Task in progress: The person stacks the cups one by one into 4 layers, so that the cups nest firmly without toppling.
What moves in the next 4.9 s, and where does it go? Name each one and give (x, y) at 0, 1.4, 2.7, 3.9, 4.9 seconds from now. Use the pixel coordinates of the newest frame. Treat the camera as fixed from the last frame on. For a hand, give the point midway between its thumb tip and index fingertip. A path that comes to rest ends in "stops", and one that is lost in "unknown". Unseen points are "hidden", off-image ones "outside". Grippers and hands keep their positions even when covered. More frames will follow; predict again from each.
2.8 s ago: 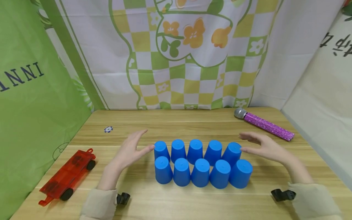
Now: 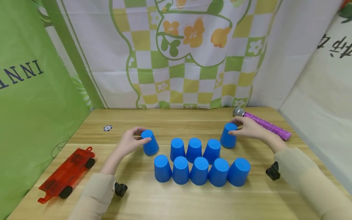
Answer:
blue plastic cup: (150, 143) (164, 132) (185, 131) (188, 131) (188, 131)
blue plastic cup: (229, 136) (214, 130) (204, 132) stops
left hand: (152, 134) (168, 123) (189, 124) (193, 125) (179, 116)
right hand: (230, 128) (216, 124) (206, 126) (204, 126) (213, 120)

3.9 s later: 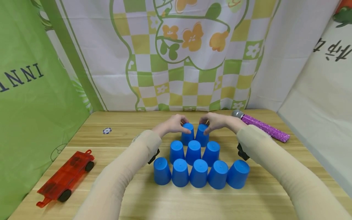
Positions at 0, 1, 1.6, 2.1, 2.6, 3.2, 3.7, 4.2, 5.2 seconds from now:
blue plastic cup: (177, 151) (177, 151) (177, 151) (177, 151) (177, 151) (177, 151) (177, 151) (177, 151) (170, 142)
blue plastic cup: (211, 153) (211, 153) (211, 153) (211, 153) (211, 153) (211, 153) (212, 151) (224, 140) (219, 136)
left hand: (192, 127) (178, 118) (166, 121) (165, 127) (170, 132) (181, 145) (182, 146) (182, 146) (173, 134)
right hand: (203, 128) (212, 122) (217, 132) (220, 140) (216, 144) (213, 147) (214, 146) (226, 132) (221, 129)

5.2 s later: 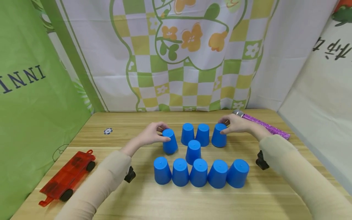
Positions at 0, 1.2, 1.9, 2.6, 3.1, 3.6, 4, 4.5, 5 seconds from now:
blue plastic cup: (169, 142) (173, 134) stops
left hand: (173, 134) (176, 127) (173, 123) (152, 128) (150, 142) (163, 158) stops
right hand: (221, 128) (219, 130) (222, 125) (242, 133) (247, 146) (240, 159) (239, 164) (240, 164) (242, 161)

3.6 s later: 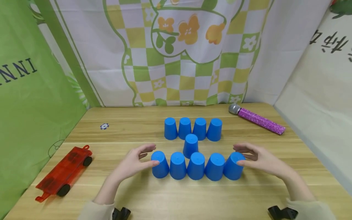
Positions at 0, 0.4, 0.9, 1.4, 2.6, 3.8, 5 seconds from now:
blue plastic cup: (159, 164) (160, 164) (160, 163) (159, 164) (150, 141) (171, 112) (178, 113)
blue plastic cup: (234, 166) (234, 166) (234, 165) (235, 165) (239, 139) (214, 113) (210, 114)
left hand: (160, 153) (162, 156) (163, 157) (161, 155) (152, 132) (172, 105) (180, 106)
right hand: (237, 153) (236, 157) (237, 158) (239, 155) (242, 129) (217, 105) (213, 106)

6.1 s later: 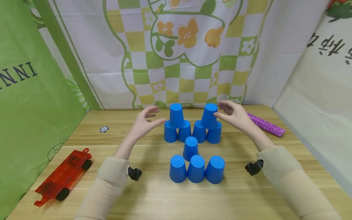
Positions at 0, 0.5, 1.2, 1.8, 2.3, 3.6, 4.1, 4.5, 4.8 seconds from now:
blue plastic cup: (215, 170) (215, 170) (215, 170) (215, 170) (215, 169) (234, 136) (228, 107) (211, 96) (199, 96)
left hand: (165, 113) (158, 121) (166, 139) (178, 154) (181, 159) stops
right hand: (218, 109) (230, 123) (225, 147) (219, 158) (217, 162) (239, 127) (234, 98) (215, 87) (202, 87)

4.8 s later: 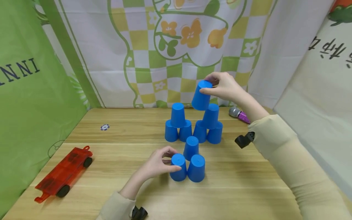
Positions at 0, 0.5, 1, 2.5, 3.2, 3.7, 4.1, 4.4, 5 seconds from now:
blue plastic cup: (202, 95) (196, 103) (194, 111) (194, 115) stops
right hand: (205, 87) (197, 95) (195, 102) (195, 100) (209, 97) (217, 114) (219, 128) (217, 135) (207, 148)

